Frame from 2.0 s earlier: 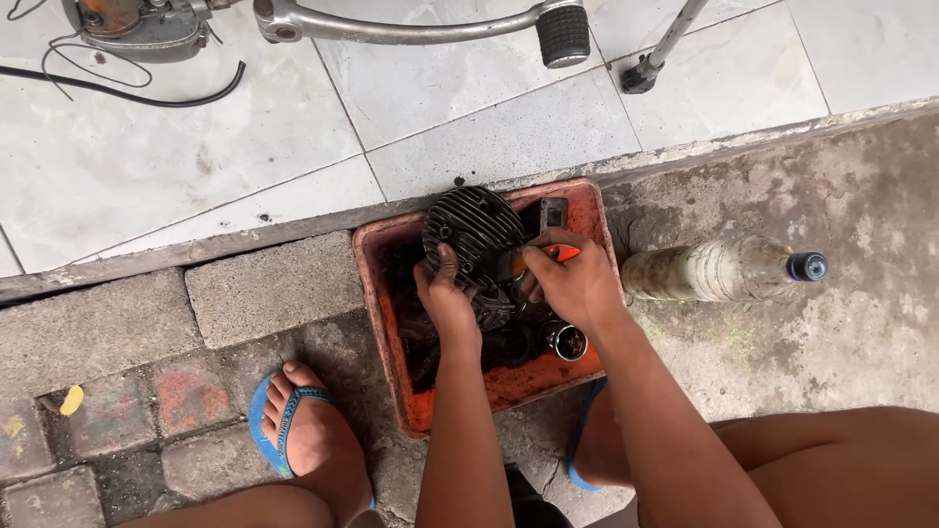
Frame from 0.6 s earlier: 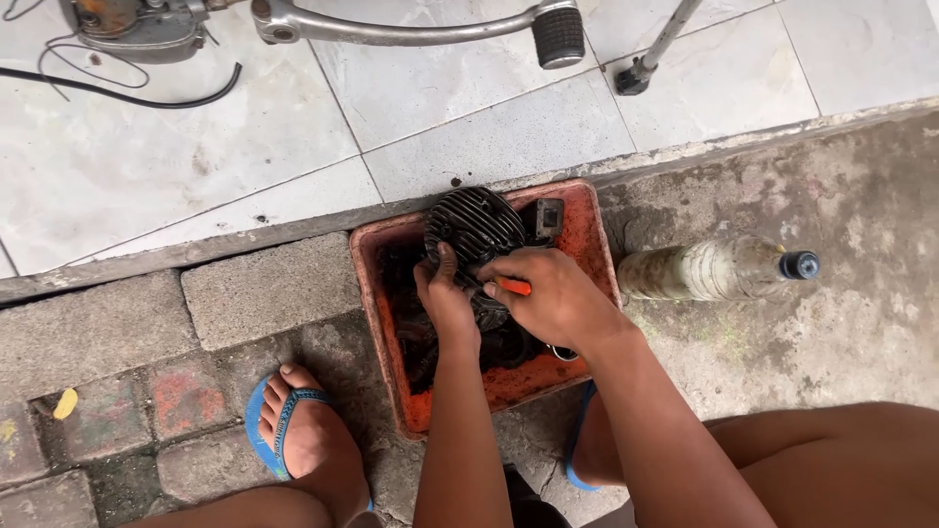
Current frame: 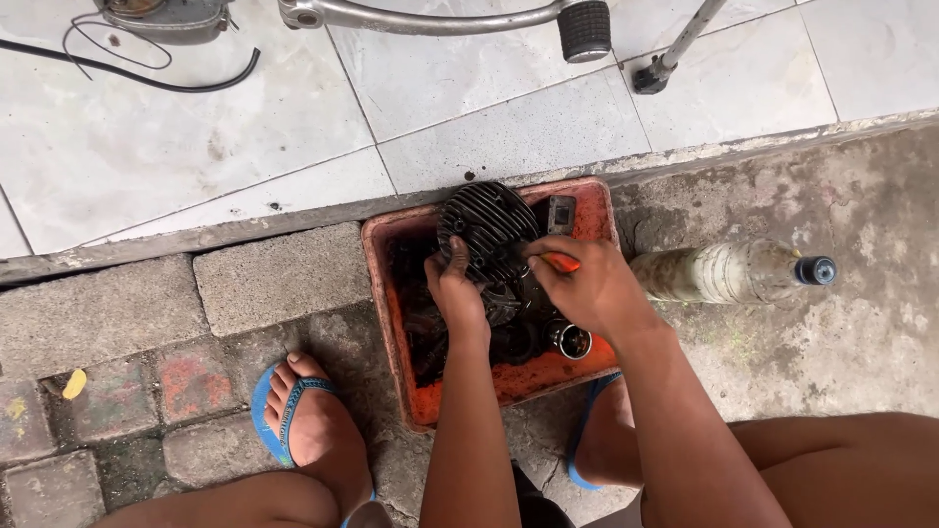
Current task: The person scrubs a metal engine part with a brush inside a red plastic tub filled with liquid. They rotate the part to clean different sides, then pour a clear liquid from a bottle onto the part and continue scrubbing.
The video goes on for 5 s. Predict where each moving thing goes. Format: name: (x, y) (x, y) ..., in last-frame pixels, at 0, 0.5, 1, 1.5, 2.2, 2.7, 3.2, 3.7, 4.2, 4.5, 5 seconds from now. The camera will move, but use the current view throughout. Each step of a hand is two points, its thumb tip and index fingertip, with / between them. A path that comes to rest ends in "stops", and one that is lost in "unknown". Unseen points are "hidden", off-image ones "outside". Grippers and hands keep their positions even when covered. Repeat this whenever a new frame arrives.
orange-handled paintbrush: (543, 258) (547, 251) (559, 261) (553, 263) (554, 264) (552, 264) (547, 264) (568, 237) (559, 244) (507, 228) (534, 210)
left hand: (456, 227)/(436, 242) (453, 232)/(440, 242) (452, 231)/(447, 241) (455, 231)/(448, 239) (455, 232)/(449, 240) (453, 231)/(450, 240) (456, 231)/(441, 242) (480, 270)/(446, 239) (494, 260)/(452, 237) (495, 254)/(457, 239) (490, 253)/(453, 238)
right hand: (530, 272)/(521, 261) (539, 242)/(531, 240) (562, 251)/(553, 256) (548, 256)/(540, 260) (547, 258)/(538, 262) (550, 255)/(543, 259) (538, 254)/(532, 258) (563, 236)/(553, 228) (560, 242)/(554, 239) (495, 233)/(504, 226) (529, 206)/(528, 211)

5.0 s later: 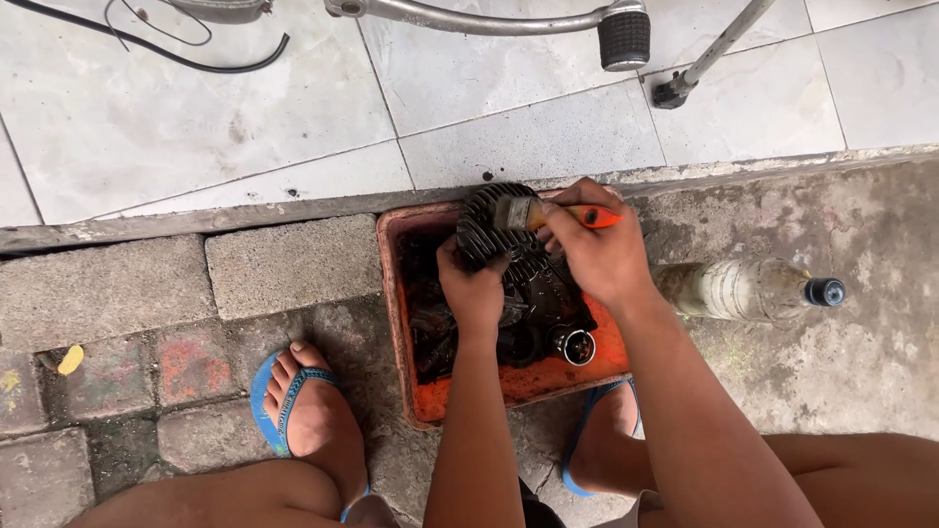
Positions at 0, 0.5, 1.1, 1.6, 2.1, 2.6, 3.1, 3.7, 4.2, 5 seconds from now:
finned metal cylinder head: (500, 232) (508, 229) (505, 226) (541, 215) (547, 216) (548, 213) (551, 216) (540, 211) (543, 207) (555, 220)
orange-handled paintbrush: (555, 214) (595, 260) (613, 260) (589, 227) (595, 228) (605, 231) (631, 195) (621, 245) (622, 231) (633, 182)
left hand: (504, 254)/(467, 237) (502, 242)/(458, 231) (523, 257)/(484, 220) (572, 252)/(514, 189) (570, 254)/(515, 193) (583, 247)/(510, 189) (576, 255)/(523, 196) (570, 222)/(492, 184) (568, 236)/(492, 183) (573, 270)/(526, 201)
right hand: (550, 209)/(548, 214) (591, 255)/(584, 256) (602, 271)/(591, 258) (572, 220)/(563, 214) (578, 222)/(571, 224) (592, 230)/(584, 225) (627, 186)/(625, 191) (608, 246)/(605, 248) (606, 239)/(608, 239) (625, 185)/(618, 183)

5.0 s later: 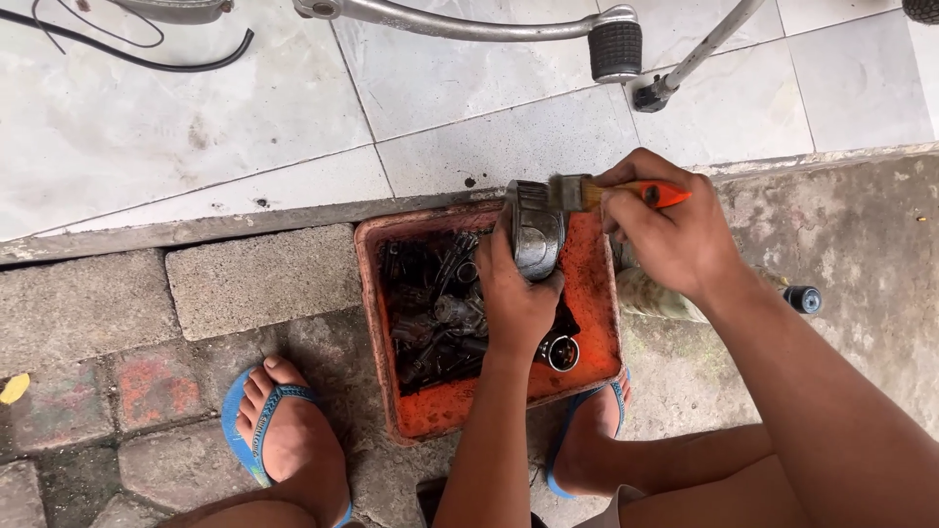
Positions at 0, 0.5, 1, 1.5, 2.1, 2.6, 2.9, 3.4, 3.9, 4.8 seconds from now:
finned metal cylinder head: (536, 229) (529, 227) (493, 216) (493, 212) (493, 213) (491, 211) (491, 212) (486, 224) stops
orange-handled paintbrush: (616, 194) (600, 209) (577, 253) (566, 256) (575, 258) (575, 243) (580, 245) (570, 245) (566, 230) (570, 264)
left hand: (555, 279)/(506, 209) (549, 268)/(495, 200) (470, 216)/(451, 195) (464, 208)/(439, 212) (465, 210)/(435, 208) (462, 208)/(432, 210) (483, 215)/(434, 226) (483, 213)/(423, 216) (484, 228)/(424, 245) (480, 224)/(424, 249)
right hand: (609, 198)/(601, 195) (600, 210)/(586, 213) (575, 250)/(563, 247) (559, 257)/(547, 249) (568, 257)/(556, 256) (566, 242)/(557, 238) (575, 243)/(567, 242) (563, 242)/(563, 236) (562, 231)/(557, 225) (564, 257)/(567, 259)

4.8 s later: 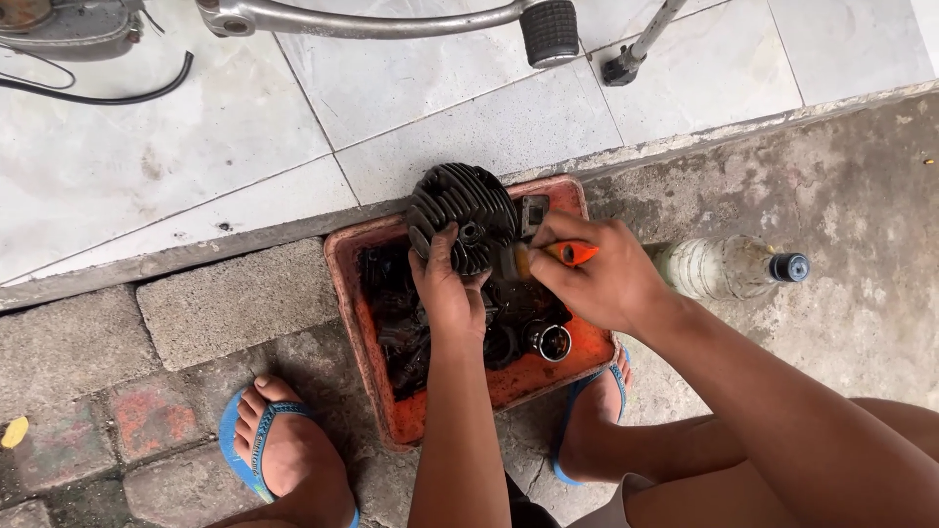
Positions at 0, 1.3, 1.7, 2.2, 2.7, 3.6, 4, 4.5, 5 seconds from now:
finned metal cylinder head: (462, 220) (488, 235) (476, 232) (466, 246) (467, 247) (459, 247) stops
orange-handled paintbrush: (543, 257) (574, 221) (583, 211) (552, 221) (557, 222) (562, 215) (523, 206) (521, 226) (559, 243)
left hand: (453, 222)/(406, 250) (486, 265)/(466, 227) (471, 271)/(450, 236) (451, 282)/(413, 263) (447, 282)/(440, 252) stops
right hand: (536, 250)/(539, 251) (561, 226)/(560, 225) (573, 204)/(572, 212) (543, 227)/(539, 226) (551, 235)/(546, 231) (558, 232)/(553, 221) (525, 230)/(516, 210) (520, 237)/(509, 228) (562, 255)/(551, 257)

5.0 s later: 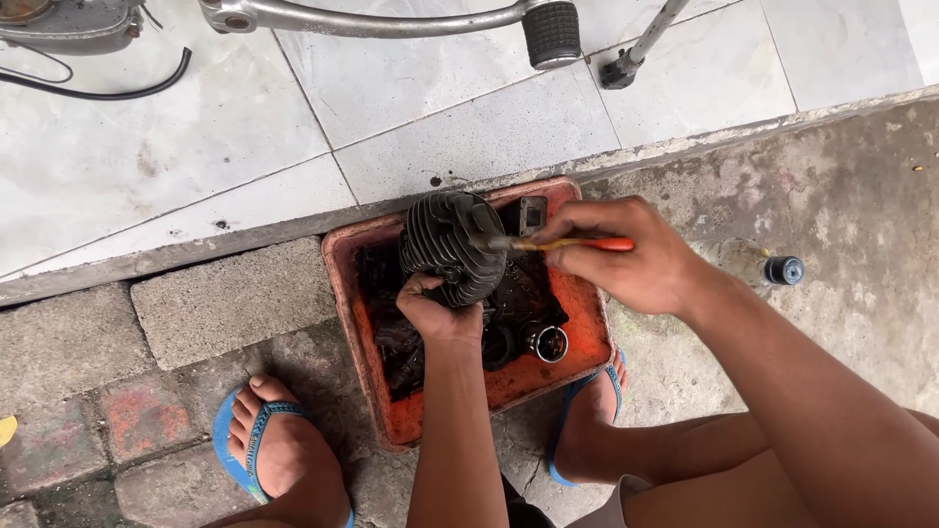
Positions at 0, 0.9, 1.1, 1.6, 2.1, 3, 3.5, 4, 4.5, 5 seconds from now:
finned metal cylinder head: (453, 248) (456, 244) (456, 245) (461, 244) (459, 247) (470, 240) (465, 243) (473, 232) stops
orange-handled paintbrush: (555, 243) (566, 260) (562, 273) (544, 277) (539, 286) (562, 292) (563, 302) (545, 273) (511, 286) (506, 286)
left hand: (441, 282)/(433, 253) (445, 287)/(438, 257) (445, 288)/(438, 260) (449, 281)/(442, 259) (449, 288)/(438, 265) (456, 276)/(446, 255) (461, 270)/(449, 253) (474, 256)/(438, 243) (467, 247)/(435, 239) (455, 241)/(418, 256)
right hand: (558, 255)/(546, 257) (568, 265)/(562, 278) (549, 279)/(561, 293) (540, 291)/(554, 301) (548, 310)/(556, 312) (555, 305)/(581, 314) (559, 313)/(577, 318) (555, 293)/(545, 294) (515, 301)/(509, 291) (509, 297)/(503, 285)

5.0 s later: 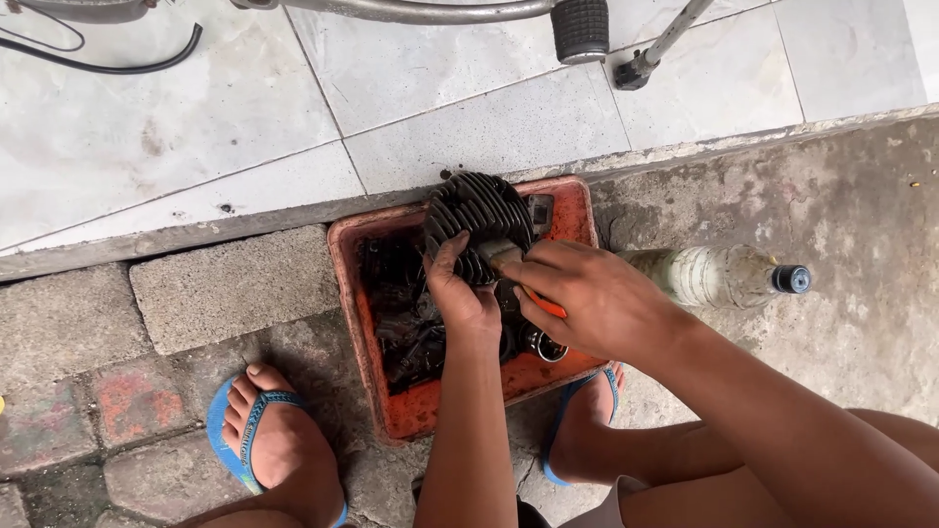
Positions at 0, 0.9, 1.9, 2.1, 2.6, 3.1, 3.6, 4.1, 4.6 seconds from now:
finned metal cylinder head: (478, 227) (480, 225) (479, 226) (480, 226) (478, 227) (486, 224) (476, 214) (458, 200) (471, 222)
orange-handled paintbrush: (519, 280) (522, 279) (527, 281) (527, 287) (529, 288) (539, 270) (593, 186) (585, 209) (585, 215)
left hand: (465, 233)/(424, 247) (465, 237)/(422, 252) (461, 239)/(424, 246) (461, 238)/(422, 248) (462, 239)/(420, 247) (469, 239)/(446, 233) (491, 229)/(456, 214) (468, 228)/(425, 187) (481, 233)/(446, 223)
right hand: (522, 291)/(516, 279) (525, 286)/(516, 281) (525, 294)/(527, 290) (526, 298)/(530, 298) (531, 308)/(519, 298) (534, 276)/(521, 278) (588, 198)/(568, 197) (580, 203)/(570, 207) (576, 212)/(575, 222)

